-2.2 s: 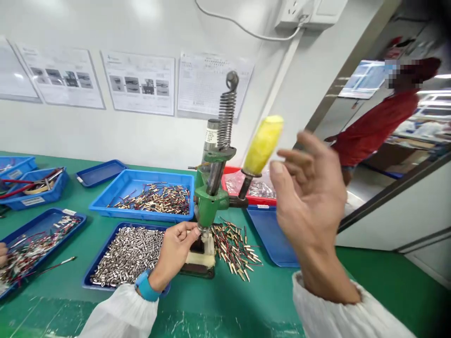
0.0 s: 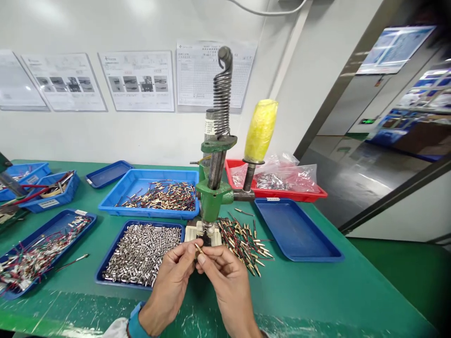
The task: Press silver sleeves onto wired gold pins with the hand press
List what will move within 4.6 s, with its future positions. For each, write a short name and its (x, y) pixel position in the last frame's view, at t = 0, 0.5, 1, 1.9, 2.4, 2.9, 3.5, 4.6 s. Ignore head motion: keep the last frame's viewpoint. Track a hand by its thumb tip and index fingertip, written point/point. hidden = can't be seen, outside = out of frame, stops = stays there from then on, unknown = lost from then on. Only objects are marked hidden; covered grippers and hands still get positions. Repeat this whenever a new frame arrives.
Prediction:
wired gold pin: (199, 250) (201, 230) (207, 227) hidden hidden hidden hidden hidden
wired gold pin: hidden hidden hidden hidden (232, 228) (196, 255) (202, 251) (205, 225)
small silver sleeve: (196, 245) (203, 224) hidden hidden hidden hidden hidden hidden
small silver sleeve: hidden hidden hidden hidden (175, 232) (190, 250) hidden hidden
left hand: (196, 244)/(201, 243) (209, 223)/(209, 226) (207, 226)/(211, 225) (167, 201)/(166, 196) (175, 233)/(174, 232) (190, 245)/(192, 255) (200, 249)/(204, 243) (206, 227)/(210, 225)
right hand: (199, 256)/(199, 254) (226, 246)/(223, 242) (258, 141)/(271, 123) (238, 205)/(239, 205) (235, 226)/(233, 225) (198, 257)/(193, 252) (200, 254)/(200, 252) (246, 121)/(258, 92)

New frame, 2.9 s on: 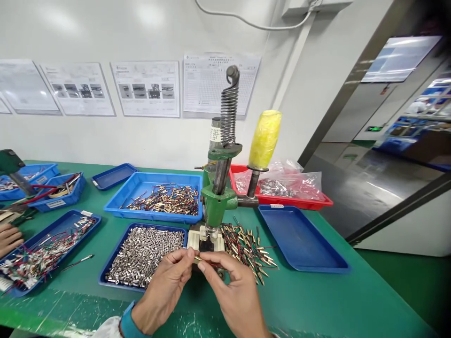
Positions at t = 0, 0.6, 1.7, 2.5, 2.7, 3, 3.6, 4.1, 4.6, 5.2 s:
wired gold pin: (200, 260) (206, 256) (209, 230) (187, 223) (184, 223) (182, 226) hidden hidden hidden hidden
wired gold pin: hidden hidden hidden hidden hidden hidden (245, 217) (226, 250) (205, 256) (203, 255)
small silver sleeve: (194, 254) hidden hidden (183, 217) (180, 218) (179, 220) hidden hidden hidden hidden
small silver sleeve: hidden hidden hidden hidden hidden hidden hidden (190, 240) (195, 249) (198, 251)
left hand: (194, 250)/(195, 260) (204, 254)/(208, 248) (210, 232)/(214, 231) (185, 219)/(190, 215) (179, 219)/(186, 216) (176, 219)/(183, 215) (164, 210)/(163, 204) (191, 239)/(194, 241) (195, 243)/(198, 250) (199, 248)/(199, 247)
right hand: (202, 261)/(197, 257) (204, 259)/(204, 257) (252, 131)/(264, 104) (244, 226)/(235, 220) (240, 230)/(230, 229) (241, 228)/(234, 232) (244, 221)/(244, 221) (228, 252)/(228, 247) (205, 260)/(205, 258) (202, 259)/(201, 257)

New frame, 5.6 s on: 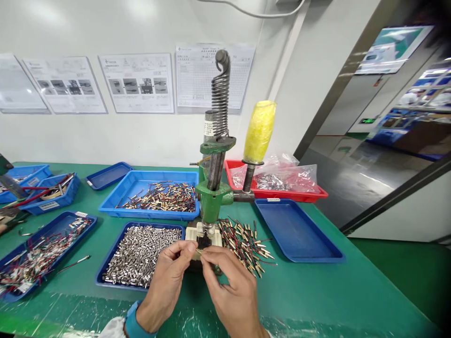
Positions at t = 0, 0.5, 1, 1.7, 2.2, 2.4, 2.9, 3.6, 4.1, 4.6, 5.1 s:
wired gold pin: (199, 252) (199, 252) (205, 237) (206, 226) (205, 227) hidden hidden hidden hidden hidden hidden
wired gold pin: hidden hidden hidden hidden hidden hidden hidden (222, 240) (199, 248) (201, 251) (201, 233)
small silver sleeve: (196, 249) (197, 248) (206, 232) hidden hidden hidden hidden hidden hidden hidden hidden
small silver sleeve: hidden hidden hidden hidden hidden hidden hidden (181, 233) (194, 245) (198, 246) (203, 227)
left hand: (196, 244)/(197, 250) (198, 247)/(200, 243) (206, 236)/(209, 233) (205, 228)/(210, 229) (204, 221)/(206, 222) (181, 199)/(179, 198) (170, 226)/(170, 229) (187, 230)/(194, 239) (193, 240)/(197, 241) (198, 248)/(203, 242) (203, 225)/(207, 231)
right hand: (208, 258)/(200, 258) (205, 262)/(200, 265) (220, 255)/(217, 248) (242, 125)/(250, 102) (274, 155)/(300, 122) (244, 207)/(241, 205) (230, 227)/(229, 230) (224, 244)/(222, 243) (207, 254)/(201, 256) (201, 254)/(199, 262) (249, 229)/(248, 235)

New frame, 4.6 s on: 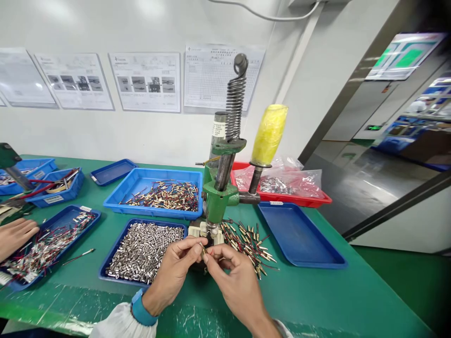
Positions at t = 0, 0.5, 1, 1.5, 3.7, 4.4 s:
press lever with yellow handle: (269, 135) (269, 135) (267, 136) (300, 146) (268, 136) (268, 136)
wired gold pin: (204, 250) (205, 232) (210, 227) (209, 227) hidden hidden
wired gold pin: hidden hidden hidden hidden (246, 291) (230, 260)
small silver sleeve: (202, 245) (207, 227) hidden hidden hidden hidden
left hand: (202, 246)/(207, 241) (208, 224)/(210, 230) (208, 226)/(210, 236) (207, 227)/(212, 235) (172, 243)/(167, 248) (156, 221)/(158, 221)
right hand: (205, 253)/(202, 261) (253, 230)/(251, 236) (253, 121)/(267, 136) (274, 137)/(294, 148) (254, 297)/(248, 292) (230, 264)/(232, 262)

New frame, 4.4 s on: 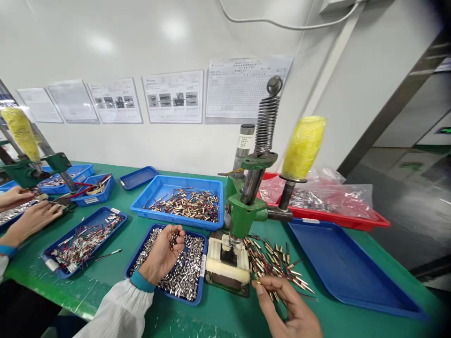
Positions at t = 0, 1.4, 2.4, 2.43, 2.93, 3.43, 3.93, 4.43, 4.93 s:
press lever with yellow handle: (302, 149) (302, 149) (302, 149) (302, 149) (351, 167) (303, 148) stops
wired gold pin: (257, 281) (227, 267) (230, 239) (232, 240) (235, 241) hidden hidden hidden hidden
wired gold pin: hidden hidden hidden hidden hidden hidden hidden (251, 260) (229, 265)
small silver sleeve: (174, 238) (223, 261) hidden hidden hidden hidden hidden hidden hidden
small silver sleeve: hidden hidden hidden hidden hidden hidden hidden (205, 249) (217, 259)
left hand: (178, 228)/(180, 228) (224, 262)/(229, 262) (239, 237)/(240, 244) (239, 238)/(240, 244) (235, 241)/(239, 242) unknown
right hand: (257, 285)/(259, 284) (227, 269)/(224, 271) (304, 215)/(306, 205) (303, 201)/(309, 188) (326, 143)/(329, 120) (272, 243)/(268, 244) (265, 247)/(265, 248) (251, 262)/(248, 257) (228, 269)/(228, 268)

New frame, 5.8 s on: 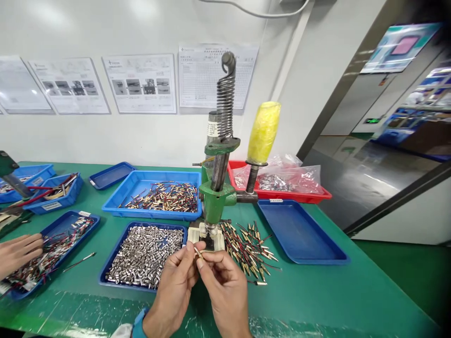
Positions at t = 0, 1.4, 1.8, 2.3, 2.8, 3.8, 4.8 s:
press lever with yellow handle: (264, 132) (288, 142) (263, 134) stops
wired gold pin: (199, 253) (209, 229) (204, 223) hidden hidden hidden hidden
wired gold pin: hidden hidden hidden hidden (228, 235) (198, 250) (207, 232)
small silver sleeve: hidden hidden hidden hidden hidden (195, 245) (208, 227)
left hand: (194, 246)/(201, 247) (211, 229)/(216, 226) (204, 220)/(207, 219) (163, 210)/(167, 207) (179, 226)/(174, 246) (196, 241)/(199, 242) (212, 225)/(212, 226)
right hand: (199, 260)/(199, 261) (260, 131)/(275, 98) (284, 163)/(316, 134) (235, 228)/(231, 233) (230, 237)/(226, 237) (200, 256)/(198, 256) (226, 249)/(223, 244)

